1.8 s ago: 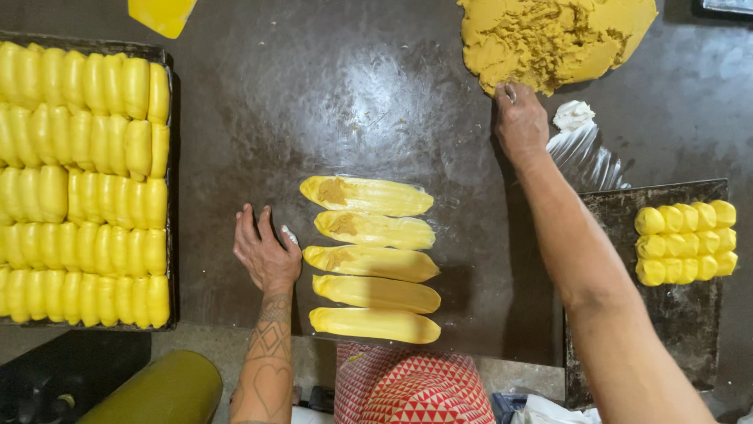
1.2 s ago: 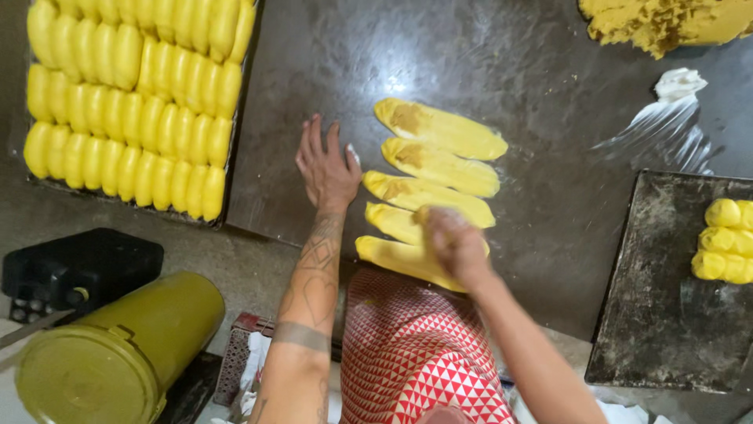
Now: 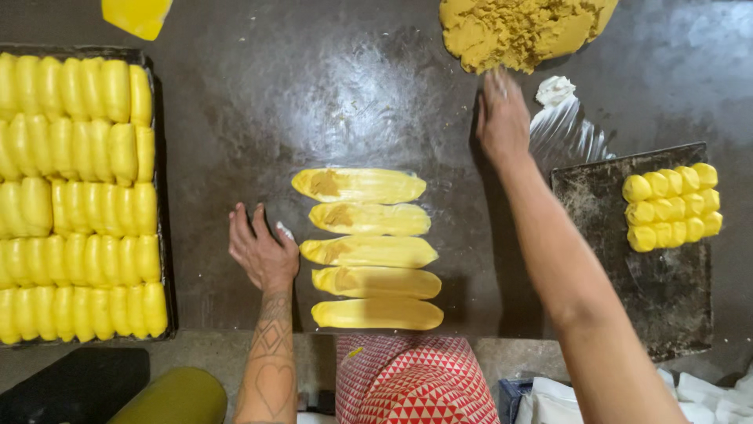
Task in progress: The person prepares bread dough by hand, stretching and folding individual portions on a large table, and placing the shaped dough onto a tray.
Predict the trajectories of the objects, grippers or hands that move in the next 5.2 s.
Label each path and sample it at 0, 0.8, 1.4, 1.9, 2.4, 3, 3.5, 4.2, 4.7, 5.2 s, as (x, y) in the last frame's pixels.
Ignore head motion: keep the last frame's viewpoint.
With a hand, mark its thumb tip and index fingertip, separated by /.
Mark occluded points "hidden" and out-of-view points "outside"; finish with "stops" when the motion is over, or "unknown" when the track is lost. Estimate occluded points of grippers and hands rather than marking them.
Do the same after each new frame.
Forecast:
yellow dough piece: (376, 313) (376, 313) (376, 313) (376, 313) (376, 313) (376, 313) (376, 313) (376, 313) (376, 313) (362, 287)
pinch of ochre filling: (497, 71) (333, 260) (307, 242) stops
pinch of ochre filling: hidden hidden hidden (488, 60) (436, 174) (332, 297) (322, 288) hidden hidden hidden
left hand: (279, 226)/(259, 206) (267, 225)/(246, 208) (267, 222)/(246, 202) (264, 224)/(244, 205) (267, 226)/(244, 207) (270, 247)/(254, 226) (276, 251)/(261, 231) (384, 242)/(366, 225) (427, 257)/(403, 238) (324, 265)/(274, 275)
right hand: (483, 98)/(489, 75) (349, 264)/(336, 255) (445, 154)/(446, 138) (473, 74)/(475, 53) (443, 182)/(439, 177) (343, 332)/(331, 306) (382, 322)/(381, 301) (438, 305)/(442, 277) (508, 307)/(513, 281) (536, 318)/(537, 298)

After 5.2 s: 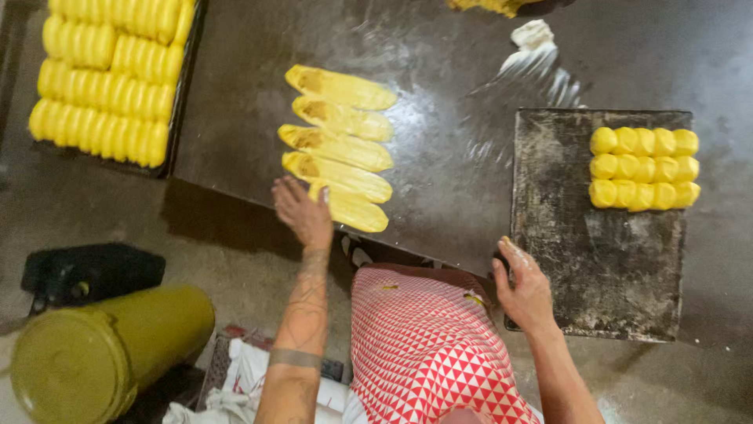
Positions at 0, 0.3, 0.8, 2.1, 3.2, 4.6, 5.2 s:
yellow dough piece: (349, 208) (367, 210) (371, 207) (89, 41) (98, 36) stops
yellow dough piece: (339, 177) (339, 177) (339, 177) (339, 177) (335, 169) (373, 181) (385, 188)
left hand: (326, 185)/(284, 175) (382, 204)/(344, 185) (385, 208)/(351, 186) (124, 57)/(80, 38) (341, 176)/(315, 149) (385, 185)/(354, 157) (384, 198)/(376, 164)
right hand: (497, 262)/(502, 244) (493, 268)/(497, 248) (501, 266)/(504, 248) (357, 159)/(364, 144) (408, 194)/(413, 176) (496, 228)/(502, 213) (462, 211)/(467, 197)

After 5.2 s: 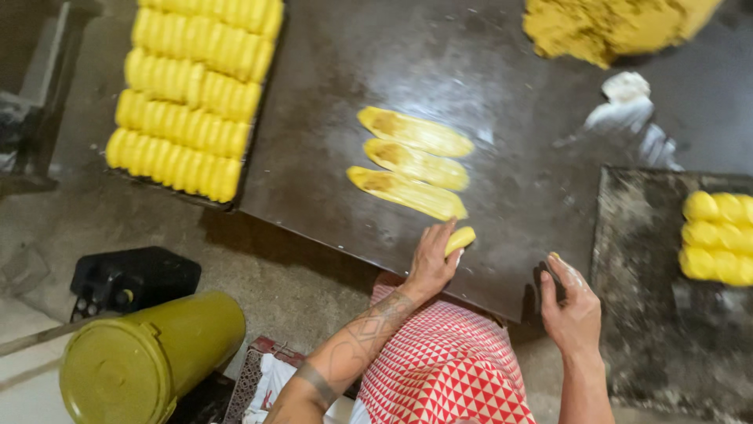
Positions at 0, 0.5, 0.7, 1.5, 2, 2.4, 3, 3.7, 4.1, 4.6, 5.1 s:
yellow dough piece: (460, 239) (173, 74) (189, 59) stops
yellow dough piece: (407, 193) (407, 193) (407, 193) (411, 177) (421, 185) (409, 185) (440, 191) (472, 213) (314, 121) (202, 54) (202, 54)
left hand: (457, 248)/(452, 213) (191, 91)/(151, 60) (233, 100)/(182, 77) (401, 194)/(381, 163) (418, 187)/(385, 157) (395, 167)/(362, 147) (442, 195)/(420, 166) (472, 228)/(469, 202) (318, 143)/(298, 113) (232, 97)/(192, 75) (272, 82)/(250, 64)
right hand: (547, 275)/(551, 259) (457, 217)/(461, 199) (453, 216)/(461, 200) (483, 228)/(492, 212) (543, 247)/(549, 231) (575, 264)/(580, 248) (582, 279)/(590, 263) (564, 279)/(569, 263) (498, 229)/(502, 212) (446, 194)/(453, 179) (451, 200)/(458, 184)

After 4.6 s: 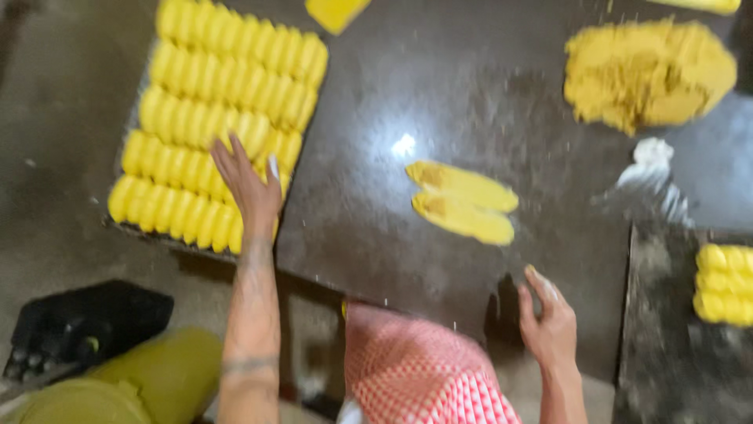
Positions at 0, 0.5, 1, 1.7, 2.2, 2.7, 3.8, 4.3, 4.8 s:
yellow dough piece: (464, 219) (464, 219) (452, 216) (472, 218) (482, 217) (522, 234) (245, 121) stops
left hand: (272, 157)/(230, 134) (320, 144)/(296, 123) (434, 198)/(407, 171) (459, 193)/(427, 168) (476, 205)/(453, 180) (516, 246)/(516, 219) (268, 123)/(236, 90) (424, 164)/(395, 135) (422, 160)/(399, 132)
right hand: (522, 288)/(527, 271) (524, 291)/(530, 275) (566, 303)/(571, 287) (624, 320)/(627, 304) (625, 321)/(628, 306) (618, 320)/(621, 304) (507, 307)/(514, 291) (541, 326)/(549, 311) (599, 341)/(606, 327)

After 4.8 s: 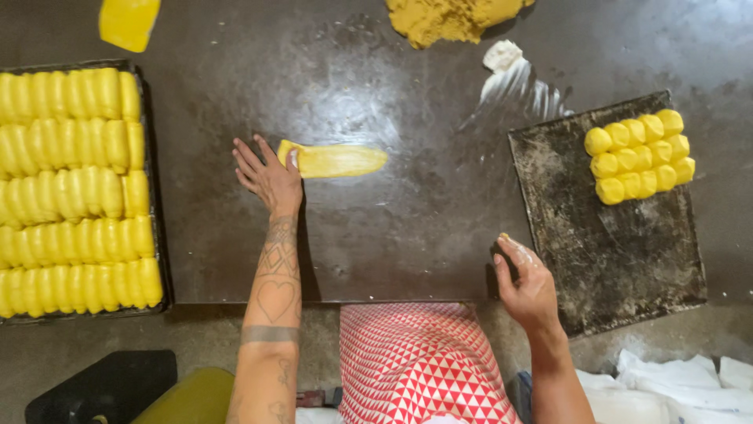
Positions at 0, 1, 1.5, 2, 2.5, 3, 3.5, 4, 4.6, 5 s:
yellow dough piece: (332, 160) (352, 156) (396, 167) (363, 279) (105, 193) (128, 174) hidden hidden hidden hidden
yellow dough ball: (609, 191) (609, 191) (609, 191) (609, 191) (609, 191) (609, 191) (609, 191) (628, 176) (586, 203) (600, 233)
yellow dough ball: (604, 166) (604, 166) (604, 166) (604, 166) (604, 166) (604, 166) (604, 166) (611, 157) (560, 204) (596, 206)
left hand: (293, 150)/(255, 135) (355, 145)/(316, 133) (403, 172)/(388, 161) (369, 257)/(369, 234) (128, 199)/(51, 197) (146, 187)/(107, 162) (134, 169)/(100, 154) (342, 253)/(348, 237) (385, 232)/(390, 218) (475, 243)/(486, 228)
right hand: (498, 257)/(501, 241) (548, 251)/(549, 234) (505, 251)/(512, 224) (354, 301)/(333, 244) (313, 271)/(315, 215) (310, 264)/(319, 221) (439, 245)/(451, 224) (606, 172)/(612, 150) (587, 201)/(596, 179) (602, 237)/(603, 229)

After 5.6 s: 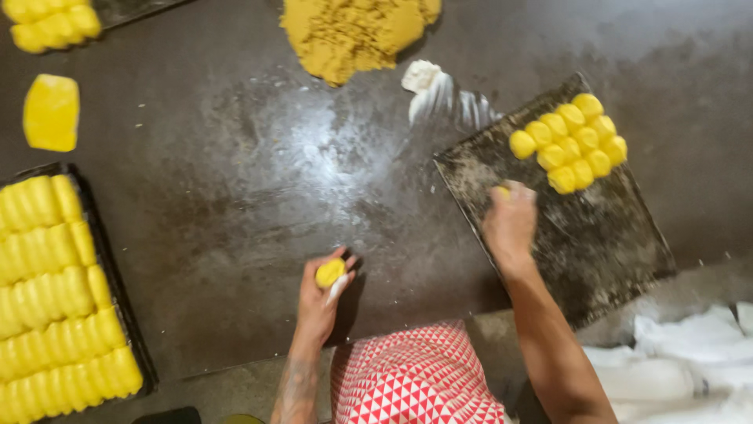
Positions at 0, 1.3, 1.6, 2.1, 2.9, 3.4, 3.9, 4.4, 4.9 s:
yellow dough ball: (329, 272) (286, 203) (276, 216) (272, 221) (280, 212) (259, 212) stops
yellow dough ball: (502, 192) (501, 188) (501, 188) (501, 188) (501, 188) (499, 182) (334, 228) (295, 276) (313, 236)
left hand: (343, 276)/(331, 259) (272, 213)/(275, 205) (244, 224)/(249, 216) (212, 237)/(215, 229) (205, 231)/(205, 219) (456, 217)/(484, 190) (336, 236)/(328, 219) (276, 282)/(276, 271) (279, 238)/(283, 233)
right hand: (486, 204)/(481, 180) (258, 245)/(272, 189) (252, 254)/(265, 199) (260, 252)/(285, 201) (295, 240)/(320, 190) (418, 305)/(438, 275) (380, 182)/(414, 142) (343, 175)/(373, 135) (263, 277)/(279, 221)

